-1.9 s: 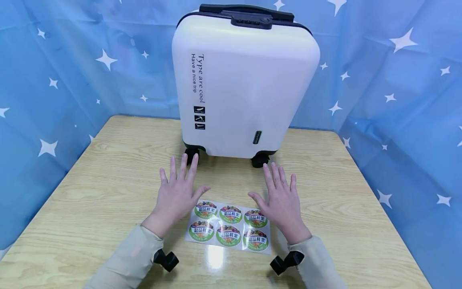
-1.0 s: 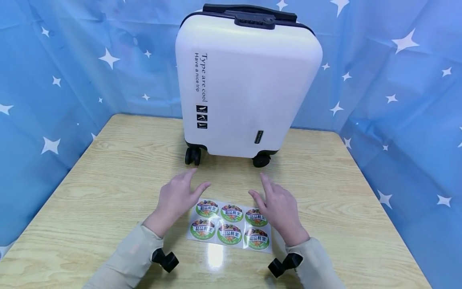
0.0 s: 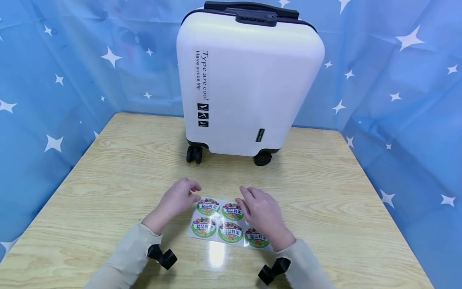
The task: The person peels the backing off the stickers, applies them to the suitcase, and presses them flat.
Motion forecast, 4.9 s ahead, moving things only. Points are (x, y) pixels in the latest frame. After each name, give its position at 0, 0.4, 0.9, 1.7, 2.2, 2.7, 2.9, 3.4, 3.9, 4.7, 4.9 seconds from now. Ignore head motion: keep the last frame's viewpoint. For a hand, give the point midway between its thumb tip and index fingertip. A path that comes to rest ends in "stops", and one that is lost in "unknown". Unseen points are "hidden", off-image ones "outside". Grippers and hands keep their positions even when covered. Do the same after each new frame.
white backing sheet of oval stickers: (232, 222) (232, 222) (231, 221) (234, 218) (240, 218) (244, 216) (245, 214) (248, 214) (250, 210) (253, 209) (254, 208)
colorful oval fruit sticker: (208, 206) (208, 206) (209, 206) (210, 204) (215, 202) (221, 199) (222, 197) (224, 195) (229, 191) (232, 191) (233, 191)
left hand: (206, 195) (208, 201) (206, 205) (208, 202) (212, 197) (217, 192) (219, 191) (224, 190) (230, 187) (235, 186) (235, 186)
right hand: (244, 195) (236, 199) (230, 202) (223, 204) (221, 203) (222, 200) (223, 199) (226, 197) (230, 193) (237, 192) (237, 192)

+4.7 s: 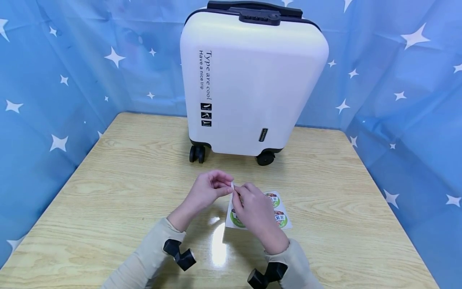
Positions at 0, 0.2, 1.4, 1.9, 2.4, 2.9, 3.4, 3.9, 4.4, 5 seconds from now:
white backing sheet of oval stickers: (256, 209) (257, 208) (254, 205) (251, 204) (249, 203) (245, 209) stops
colorful oval fruit sticker: (235, 190) (236, 190) (239, 191) (242, 189) (244, 188) (253, 185) (253, 184) (253, 179) (246, 180) (238, 176)
left hand: (238, 185) (238, 186) (228, 188) (224, 188) (221, 188) (216, 190) (214, 189) (225, 180) (237, 179) (239, 174)
right hand: (240, 192) (241, 191) (250, 191) (255, 189) (259, 187) (267, 185) (268, 184) (267, 179) (260, 180) (247, 187)

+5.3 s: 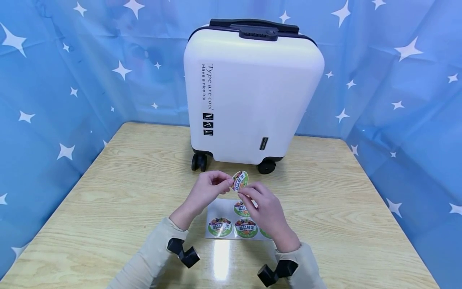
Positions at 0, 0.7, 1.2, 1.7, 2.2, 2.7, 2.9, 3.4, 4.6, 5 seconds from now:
colorful oval fruit sticker: (240, 181) (238, 188) (238, 193) (240, 191) (241, 185) (241, 176) (241, 172) (240, 162) (236, 141) (237, 133)
left hand: (238, 181) (237, 186) (238, 192) (239, 190) (237, 184) (236, 176) (236, 171) (236, 162) (231, 139) (231, 131)
right hand: (245, 195) (253, 190) (253, 191) (254, 192) (256, 185) (257, 177) (258, 173) (257, 162) (253, 144) (254, 136)

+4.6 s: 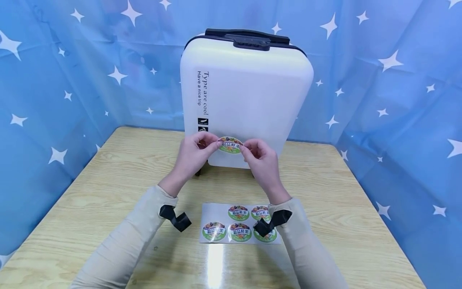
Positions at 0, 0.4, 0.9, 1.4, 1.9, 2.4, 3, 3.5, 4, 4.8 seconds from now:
colorful oval fruit sticker: (230, 144) (231, 137) (231, 126) (230, 116) (230, 107) (229, 96) (228, 87) (226, 83) stops
left hand: (226, 143) (226, 135) (225, 124) (224, 114) (224, 104) (223, 93) (222, 83) (220, 81) (221, 80) (218, 83)
right hand: (247, 147) (248, 139) (249, 129) (248, 119) (247, 108) (246, 97) (245, 88) stops

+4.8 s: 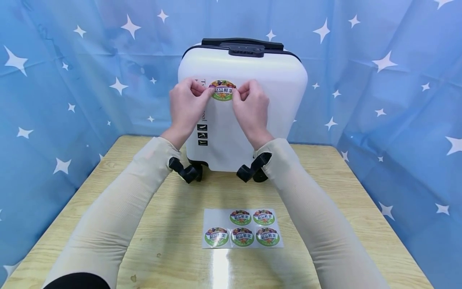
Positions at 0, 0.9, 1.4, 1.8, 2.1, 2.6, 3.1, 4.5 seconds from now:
left hand: (214, 89) (217, 87) (216, 86) (217, 94) (217, 98) (219, 103) (223, 109) (225, 128)
right hand: (241, 90) (239, 91) (238, 86) (236, 93) (236, 101) (236, 106) (237, 110) (242, 129)

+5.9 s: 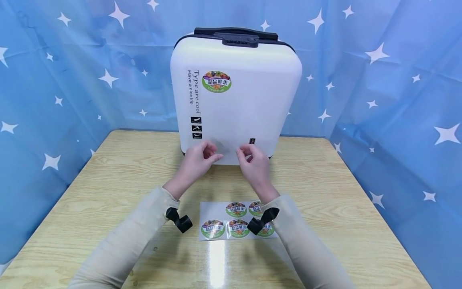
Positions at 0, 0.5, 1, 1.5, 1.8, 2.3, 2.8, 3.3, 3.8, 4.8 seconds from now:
white backing sheet of oval stickers: (238, 219) (238, 219) (238, 219) (238, 219) (237, 219) (236, 219) (236, 219) (238, 216) (237, 212) (238, 209)
left hand: (225, 154) (225, 166) (227, 179) (226, 193) (228, 201) (230, 207) (231, 208) (230, 207) (230, 201) (235, 193)
right hand: (243, 150) (245, 162) (245, 172) (245, 183) (244, 190) (244, 194) (244, 197) (244, 197) (239, 201) (236, 200)

